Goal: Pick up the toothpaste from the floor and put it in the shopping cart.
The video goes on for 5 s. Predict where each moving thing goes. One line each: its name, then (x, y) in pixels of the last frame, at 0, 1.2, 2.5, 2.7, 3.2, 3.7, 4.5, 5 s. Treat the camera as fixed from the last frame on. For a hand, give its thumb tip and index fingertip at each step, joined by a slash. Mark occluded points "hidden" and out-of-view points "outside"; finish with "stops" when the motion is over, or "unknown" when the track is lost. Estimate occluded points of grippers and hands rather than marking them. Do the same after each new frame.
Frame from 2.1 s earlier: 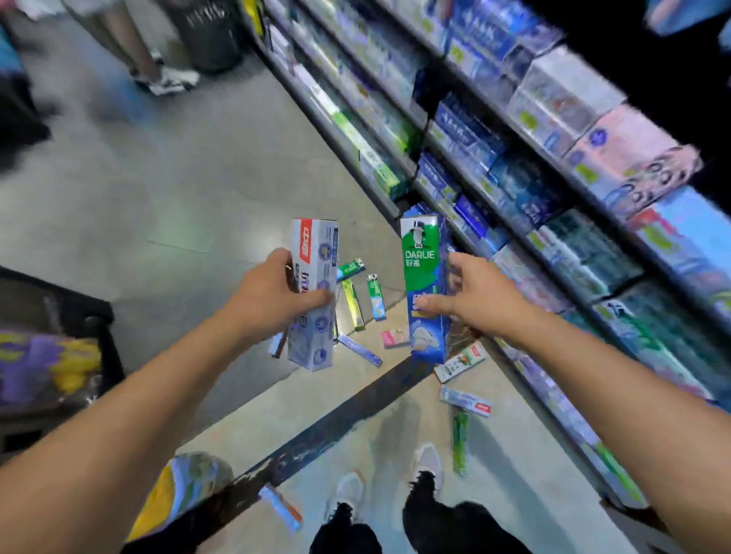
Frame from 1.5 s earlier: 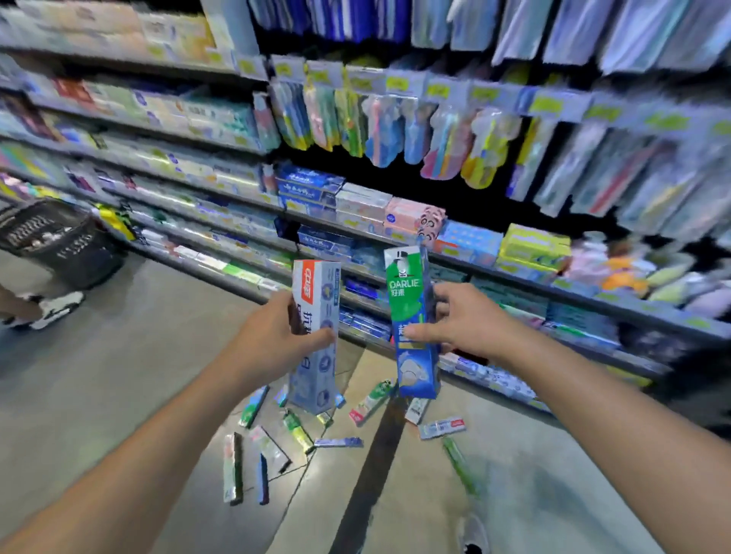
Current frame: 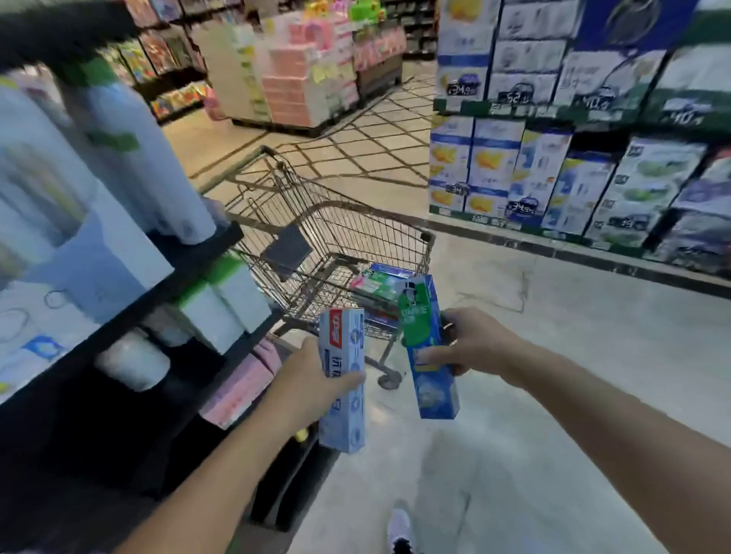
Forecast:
white toothpaste box with red logo: (342, 380) (385, 224) (392, 283) (389, 285) (390, 284) (390, 284) (390, 284) hidden
green and blue Darlie toothpaste box: (427, 348) (438, 214) (393, 276) (392, 278) (395, 276) (395, 276) (395, 276) hidden
left hand: (366, 371)/(339, 349) (402, 199)/(386, 202) (389, 267)/(379, 271) (385, 276)/(374, 276) (378, 267)/(368, 276) (343, 201)/(319, 221) (458, 310)/(420, 382) outside
right hand: (414, 357)/(424, 341) (436, 199)/(441, 191) (393, 263)/(392, 263) (392, 264)/(391, 264) (390, 251)/(387, 250) (360, 191)/(349, 196) (440, 282)/(377, 296) unknown

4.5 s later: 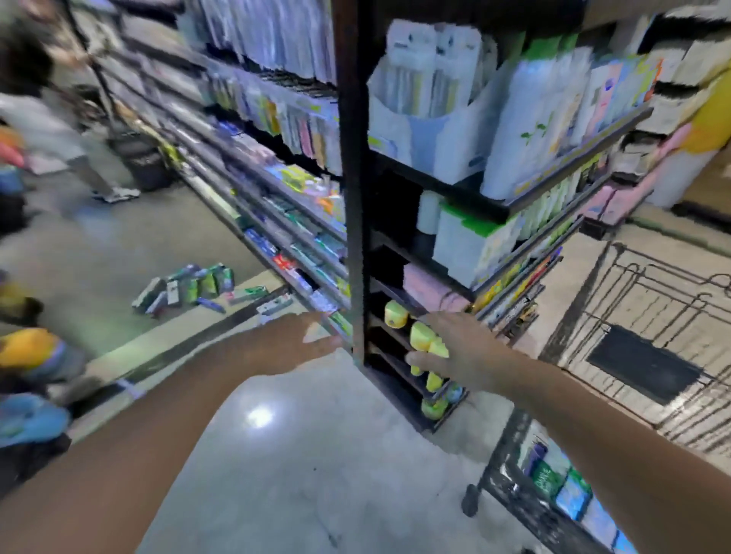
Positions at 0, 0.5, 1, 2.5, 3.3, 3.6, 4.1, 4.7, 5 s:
light blue and red toothpaste box: hidden (160, 302) (160, 302) (160, 302) (160, 302) (160, 302) (164, 298) (145, 271) (121, 214)
dark blue toothpaste box: (210, 305) (210, 305) (210, 305) (210, 305) (210, 305) (210, 305) (209, 303) (182, 260) (157, 208)
left hand: (349, 337)/(325, 319) (81, 379)/(72, 373) (91, 286)/(67, 287) (59, 184)/(50, 195) (125, 243)/(119, 249) (150, 281)/(144, 282) (165, 304)/(156, 303) (145, 274)/(138, 277) (123, 213)/(116, 219)

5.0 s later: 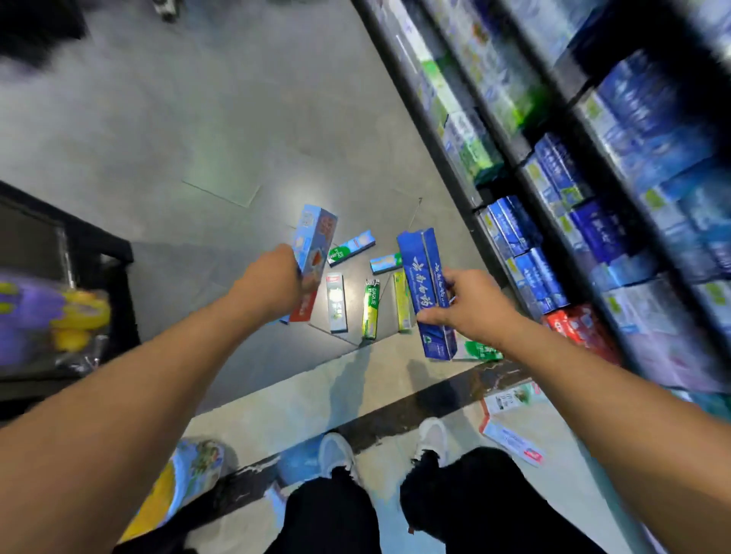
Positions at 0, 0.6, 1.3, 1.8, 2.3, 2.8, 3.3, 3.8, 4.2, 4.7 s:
light blue and red toothpaste box: (308, 264) outside hidden hidden hidden hidden hidden hidden hidden outside
dark blue toothpaste box: (427, 294) outside hidden hidden hidden hidden hidden hidden hidden outside
left hand: (317, 270)/(292, 272) outside unknown
right hand: (416, 319)/(425, 297) outside unknown

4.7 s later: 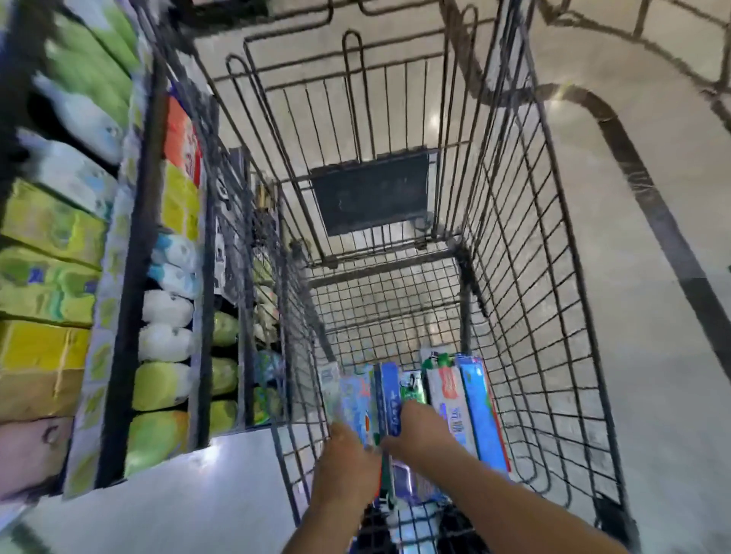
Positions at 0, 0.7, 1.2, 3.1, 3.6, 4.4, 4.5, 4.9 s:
light blue and red toothpaste box: (359, 417) (350, 421) (348, 475) hidden hidden hidden hidden hidden
dark blue toothpaste box: (391, 417) (369, 418) (373, 465) hidden hidden hidden hidden hidden
left hand: (373, 442)/(336, 421) (352, 454)/(337, 441) (375, 381)/(336, 372) unknown
right hand: (388, 437)/(404, 432) (382, 439)/(393, 440) (411, 373)/(430, 354) unknown

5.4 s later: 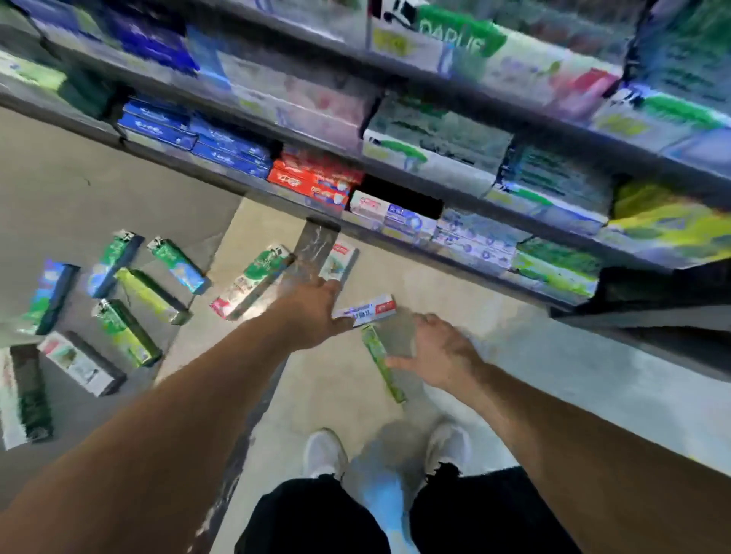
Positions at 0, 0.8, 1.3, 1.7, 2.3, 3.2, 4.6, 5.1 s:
white toothpaste box with red logo: (365, 311) (361, 314) (364, 314) (331, 271) hidden hidden hidden hidden
green Darlie toothpaste box: (384, 363) (400, 349) (431, 325) (443, 291) hidden hidden hidden hidden
left hand: (353, 318)/(334, 287) (357, 319)/(355, 294) (372, 319)/(362, 301) (350, 279)/(345, 270) unknown
right hand: (384, 360)/(408, 318) (389, 361)/(397, 346) (420, 341)/(425, 323) (432, 325)/(434, 296) unknown

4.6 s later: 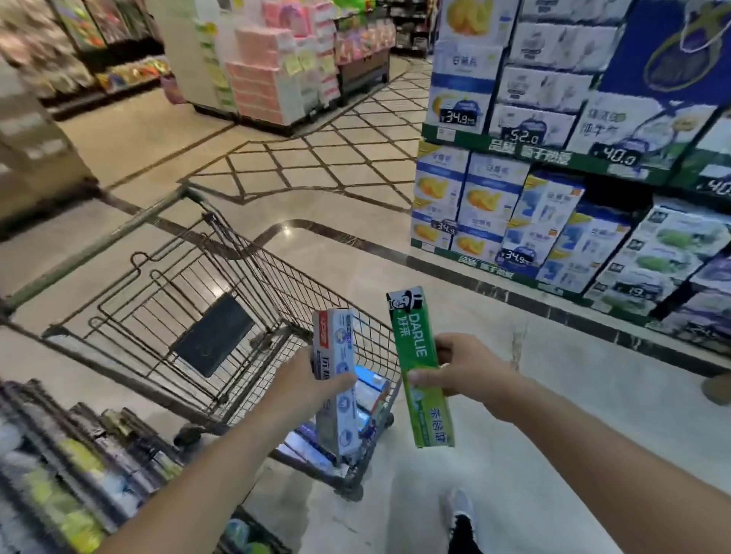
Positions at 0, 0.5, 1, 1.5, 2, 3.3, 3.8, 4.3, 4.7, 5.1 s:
white toothpaste box with red logo: (336, 383) (305, 379) (318, 420) (330, 428) (319, 400) hidden hidden hidden hidden hidden
green Darlie toothpaste box: (420, 367) (374, 323) (341, 375) (335, 398) (328, 381) hidden hidden hidden hidden hidden
left hand: (357, 371)/(335, 355) (316, 364)/(291, 369) (322, 404)/(291, 425) (326, 420)/(304, 436) (299, 399)/(291, 412) unknown
right hand: (405, 378)/(411, 358) (367, 337)/(370, 329) (342, 385)/(344, 374) (334, 413)/(339, 392) (329, 358)/(334, 350) outside unknown

